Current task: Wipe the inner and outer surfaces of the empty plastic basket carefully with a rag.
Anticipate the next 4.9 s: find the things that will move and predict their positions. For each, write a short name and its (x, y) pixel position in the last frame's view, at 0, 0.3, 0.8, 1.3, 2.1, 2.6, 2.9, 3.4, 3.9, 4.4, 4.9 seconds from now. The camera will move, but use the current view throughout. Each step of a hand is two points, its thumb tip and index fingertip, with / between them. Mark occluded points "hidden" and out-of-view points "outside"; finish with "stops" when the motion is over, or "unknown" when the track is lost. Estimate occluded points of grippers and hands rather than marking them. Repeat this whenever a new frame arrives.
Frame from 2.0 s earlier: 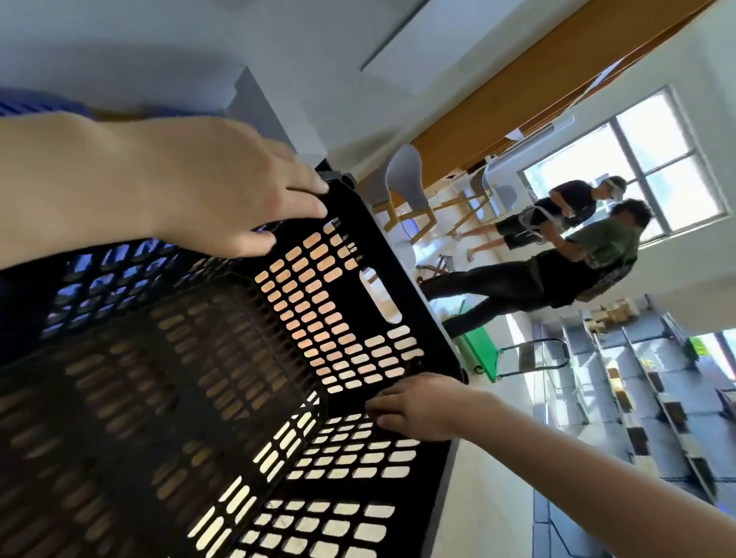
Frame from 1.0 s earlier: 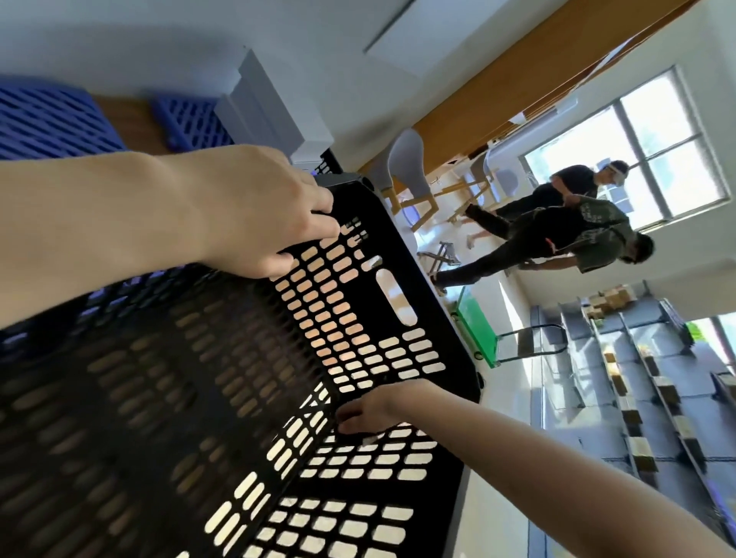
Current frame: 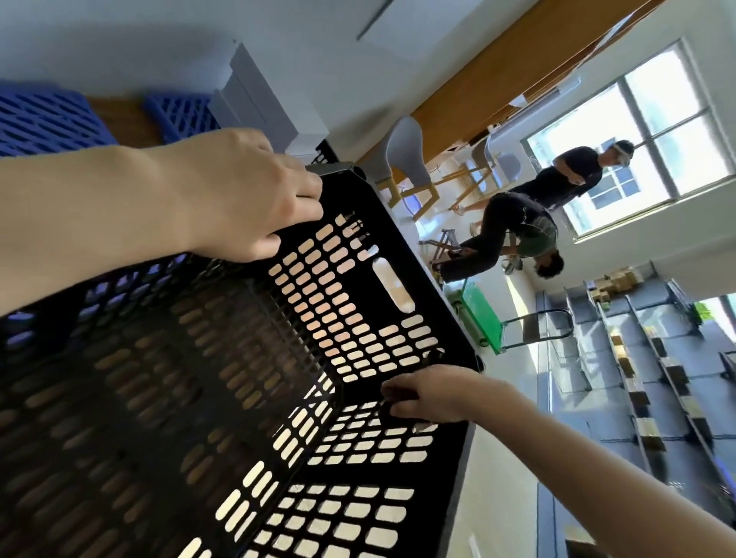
gray rag: (398, 407) (447, 410) (392, 412) (322, 374) outside outside outside outside outside outside outside
left hand: (295, 246)/(326, 227) (259, 251)/(301, 221) (275, 245)/(306, 218) (92, 420)/(92, 336) unknown
right hand: (387, 407)/(380, 381) (442, 413)/(424, 381) (394, 431)/(375, 383) (331, 390)/(298, 352) outside outside outside outside outside outside outside

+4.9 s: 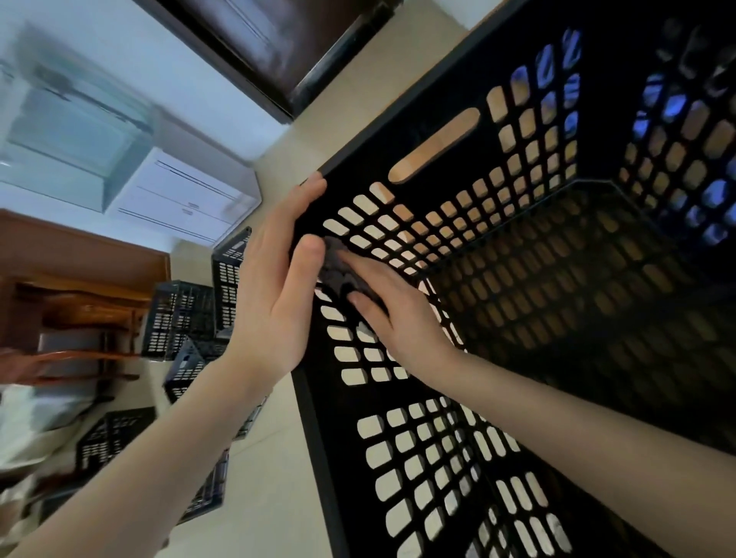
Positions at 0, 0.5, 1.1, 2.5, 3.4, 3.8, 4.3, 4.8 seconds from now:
gray rag: (338, 272) (394, 289) (366, 286) (372, 311) (416, 337) (342, 365) (401, 354) (421, 368)
right hand: (356, 292)/(345, 249) (400, 305)/(396, 274) (373, 313)/(369, 269) (403, 339)/(386, 294) (438, 361)/(423, 321) (386, 389)/(358, 344) (425, 389)/(411, 339) (456, 401)/(431, 360)

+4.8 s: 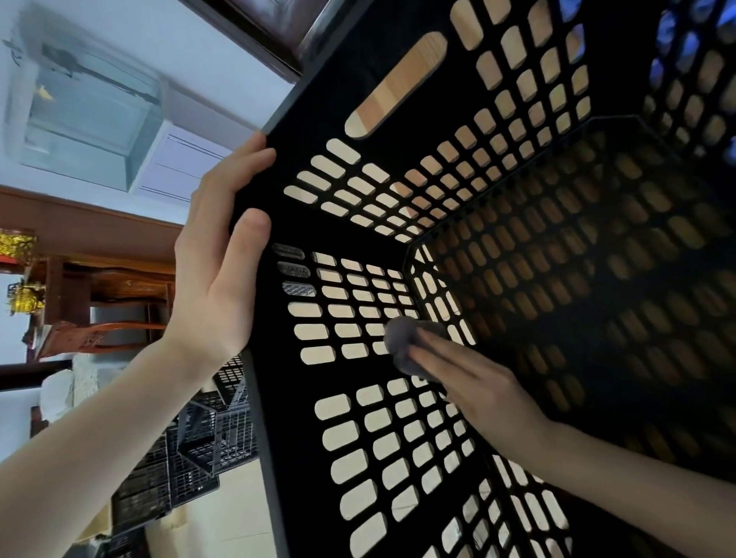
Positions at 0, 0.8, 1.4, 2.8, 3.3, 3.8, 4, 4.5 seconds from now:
gray rag: (408, 344) (422, 348) (294, 340) (278, 248) (294, 476) (249, 292) (240, 211) (291, 527)
left hand: (253, 205)/(269, 160) (251, 200)/(269, 158) (240, 199)/(263, 156) (234, 200)/(248, 141) (229, 200)/(243, 145) (221, 442)/(189, 363) (239, 490)/(200, 400) (245, 483)/(227, 386)
right hand: (446, 378)/(416, 337) (445, 383)/(427, 340) (315, 377)/(300, 315) (286, 254)/(259, 249) (340, 520)/(272, 477) (267, 316)/(240, 264) (250, 230)/(237, 186) outside/(256, 508)

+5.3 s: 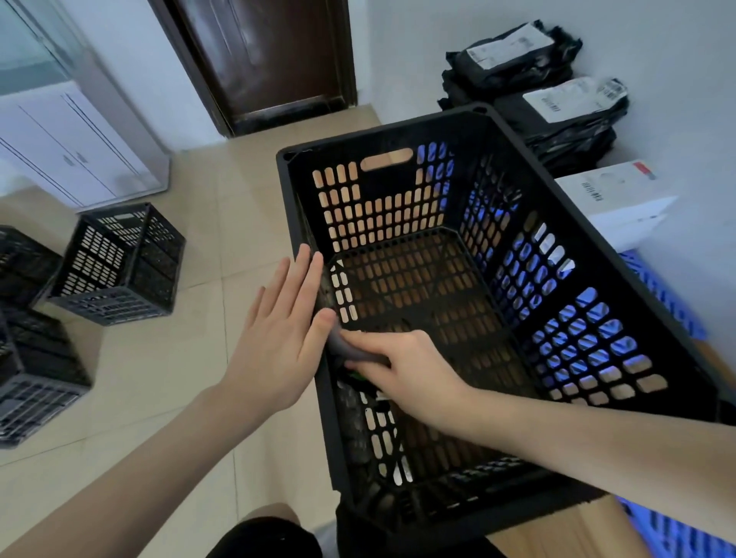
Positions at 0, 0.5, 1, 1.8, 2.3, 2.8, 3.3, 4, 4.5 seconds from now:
gray rag: (347, 347) (372, 472) (371, 459) (327, 271) (344, 320) (330, 288) (345, 324) (351, 341) (333, 295)
left hand: (324, 308)/(316, 254) (332, 309)/(319, 255) (331, 308)/(320, 255) (356, 287)/(316, 227) (359, 291)/(329, 230) (363, 293)/(327, 227) (357, 289)/(328, 229) (357, 290)/(331, 230) (358, 288)/(334, 228)
right hand: (350, 364)/(329, 331) (392, 469)/(361, 456) (385, 466)/(357, 452) (337, 290)/(323, 258) (353, 328)/(342, 321) (349, 310)/(334, 278) (354, 331)/(342, 323) (357, 347)/(344, 336) (351, 319)/(334, 288)

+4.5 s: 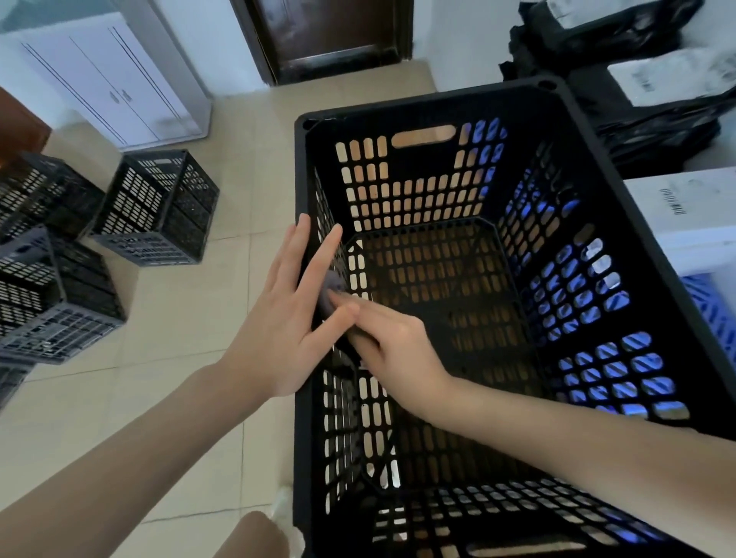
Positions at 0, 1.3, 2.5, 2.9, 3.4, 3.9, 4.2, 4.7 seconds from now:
gray rag: (333, 297) (344, 349) (360, 387) (345, 376) (358, 374) (338, 394) (341, 393) (363, 399)
right hand: (350, 326)/(335, 289) (357, 364)/(339, 330) (366, 400)/(351, 391) (352, 385)/(333, 351) (362, 382)/(351, 379) (362, 417)/(338, 379) (360, 413)/(341, 386) (393, 418)/(362, 404)

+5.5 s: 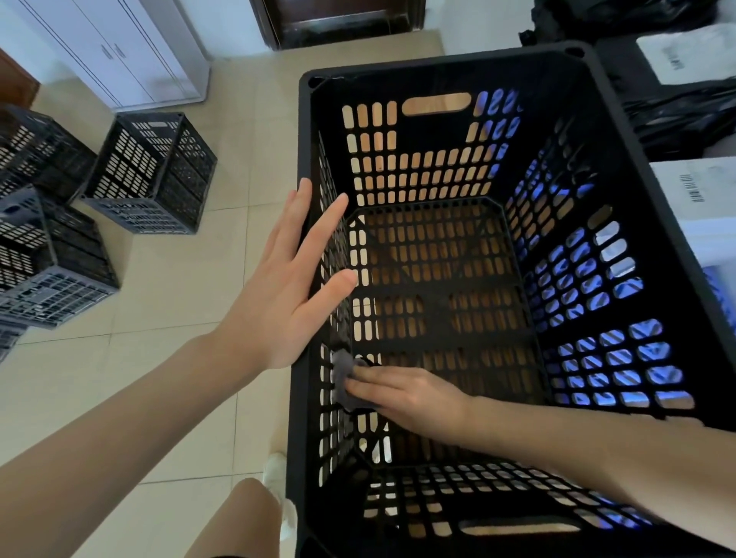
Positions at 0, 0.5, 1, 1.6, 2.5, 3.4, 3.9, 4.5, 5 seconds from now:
gray rag: (347, 381) (345, 389) (355, 407) (355, 410) (359, 404) (353, 456) (356, 453) (380, 350) (450, 249)
left hand: (350, 268)/(341, 194) (350, 268)/(341, 196) (351, 267)/(342, 195) (351, 266)/(342, 193) (350, 266)/(341, 194) (350, 264)/(339, 193) (351, 263)/(340, 193) (353, 275)/(363, 210) (366, 285)/(406, 228)
right hand: (375, 405)/(352, 380) (356, 409)/(340, 364) (395, 426)/(349, 414) (399, 423)/(352, 415) (400, 420)/(347, 408) (389, 476)/(351, 488) (396, 466)/(365, 471) (415, 377)/(377, 359) (456, 269)/(453, 233)

